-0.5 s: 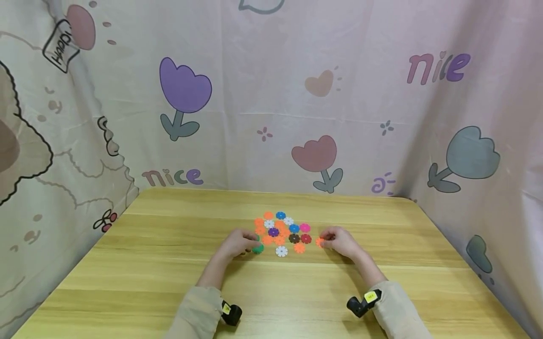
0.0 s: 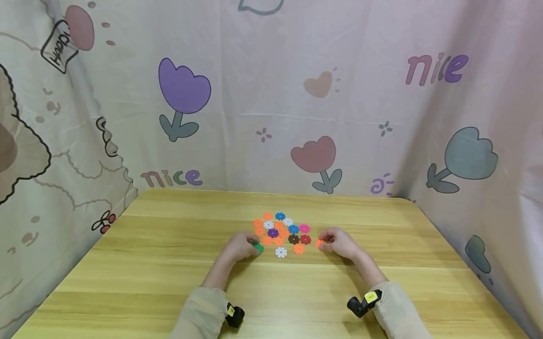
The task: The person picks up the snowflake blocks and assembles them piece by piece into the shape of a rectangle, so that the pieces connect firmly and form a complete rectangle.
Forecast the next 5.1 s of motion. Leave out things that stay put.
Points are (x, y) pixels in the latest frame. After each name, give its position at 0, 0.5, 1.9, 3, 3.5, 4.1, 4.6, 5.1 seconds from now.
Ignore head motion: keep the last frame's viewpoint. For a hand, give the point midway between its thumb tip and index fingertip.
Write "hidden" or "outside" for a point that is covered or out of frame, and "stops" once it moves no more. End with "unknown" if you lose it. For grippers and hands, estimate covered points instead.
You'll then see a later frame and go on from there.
green snowflake block: (258, 249) (257, 250) (270, 242) (271, 245) (272, 245) (271, 242) (266, 240) (263, 239)
orange snowflake block: (321, 243) (322, 243) (285, 239) (280, 242) (280, 240) (281, 241) (277, 240) (274, 239)
left hand: (253, 252) (252, 254) (266, 240) (266, 244) (268, 243) (272, 246) (269, 246) (265, 244)
right hand: (314, 246) (317, 247) (280, 240) (275, 247) (274, 246) (279, 247) (286, 240) (295, 248)

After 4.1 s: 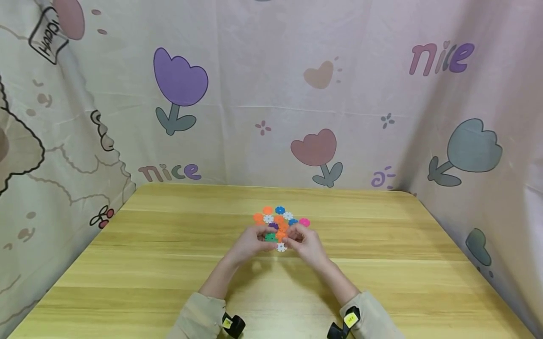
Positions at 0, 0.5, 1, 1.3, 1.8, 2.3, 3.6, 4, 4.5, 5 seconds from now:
orange snowflake block: (281, 236) (277, 236) (274, 235) (275, 235) (275, 236) (276, 235) (272, 237) (271, 237) (271, 235) (269, 240)
orange snowflake block: (299, 244) (299, 244) (298, 244) (299, 243) (298, 240) (289, 236) (282, 240) stops
right hand: (279, 242) (286, 235) (295, 243) (293, 246) (292, 244) (284, 237) (276, 242) (274, 242) (274, 238) (279, 242)

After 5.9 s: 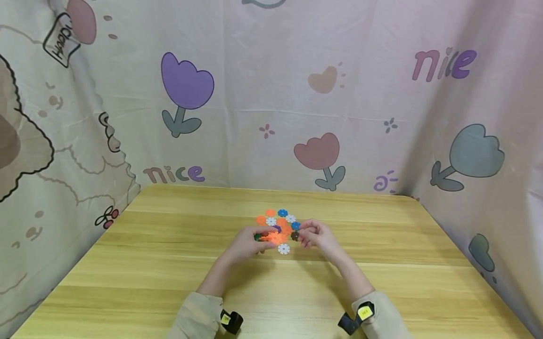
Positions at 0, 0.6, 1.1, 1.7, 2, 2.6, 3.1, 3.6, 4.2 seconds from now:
brown snowflake block: (296, 236) (296, 236) (296, 235) (291, 237) (287, 237) (284, 235) stops
right hand: (294, 233) (294, 234) (291, 240) (287, 238) (282, 239) (279, 238) stops

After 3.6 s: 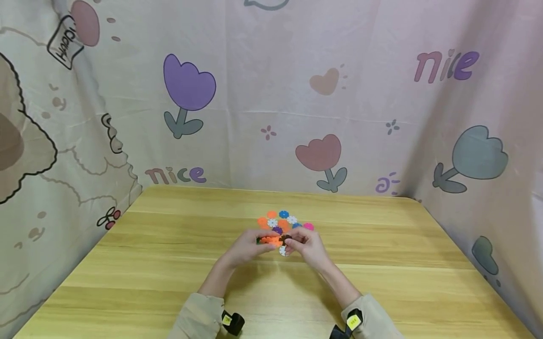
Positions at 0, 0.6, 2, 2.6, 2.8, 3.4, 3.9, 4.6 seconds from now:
white snowflake block: (284, 250) (284, 250) (289, 250) (294, 235) (294, 233) (291, 235) stops
right hand: (280, 242) (277, 243) (282, 254) (288, 236) (287, 234) (284, 235) (281, 236) (283, 239)

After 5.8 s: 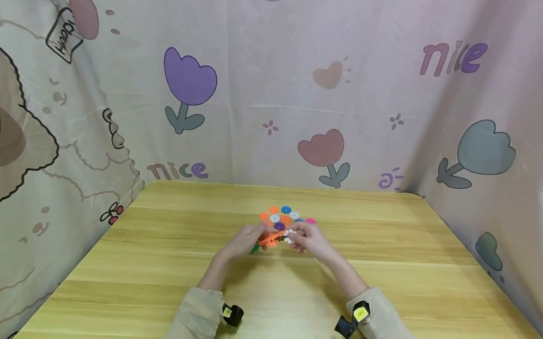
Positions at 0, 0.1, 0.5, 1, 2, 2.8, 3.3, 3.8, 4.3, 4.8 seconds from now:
orange snowflake block: (263, 244) (262, 246) (261, 242) hidden hidden (258, 253) (259, 255) (261, 254) hidden hidden
orange snowflake block: (271, 241) (270, 243) (267, 242) (267, 242) (262, 240) stops
brown snowflake block: (281, 237) (279, 240) (275, 241) (272, 242) (268, 239) stops
white snowflake block: (289, 236) (287, 238) (284, 240) (281, 242) stops
red snowflake block: hidden hidden hidden hidden (306, 237) (306, 239) (295, 242) (288, 241) stops
left hand: (268, 229) (269, 230) (275, 241) (276, 245) (271, 244) stops
right hand: (282, 237) (280, 238) (278, 241) (279, 244) (303, 229) (301, 242) (288, 244) (281, 245) stops

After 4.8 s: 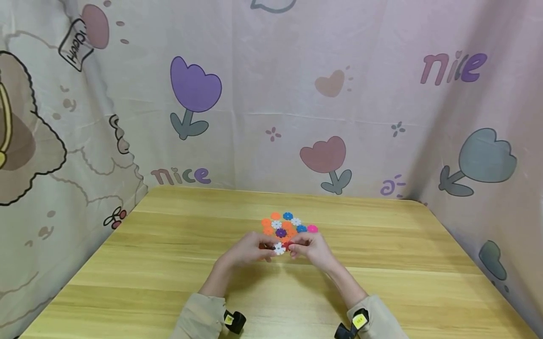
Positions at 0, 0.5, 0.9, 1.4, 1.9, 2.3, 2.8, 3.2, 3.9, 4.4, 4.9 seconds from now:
pink snowflake block: (312, 229) (312, 229) (312, 229) (312, 229) (312, 229) (313, 228) (316, 229) (312, 234) (300, 238) (296, 240) (295, 243)
right hand: (283, 249) (281, 250) (280, 252) (298, 238) (315, 226) (308, 228) (311, 233) (305, 238) (293, 240) (290, 242) (288, 244)

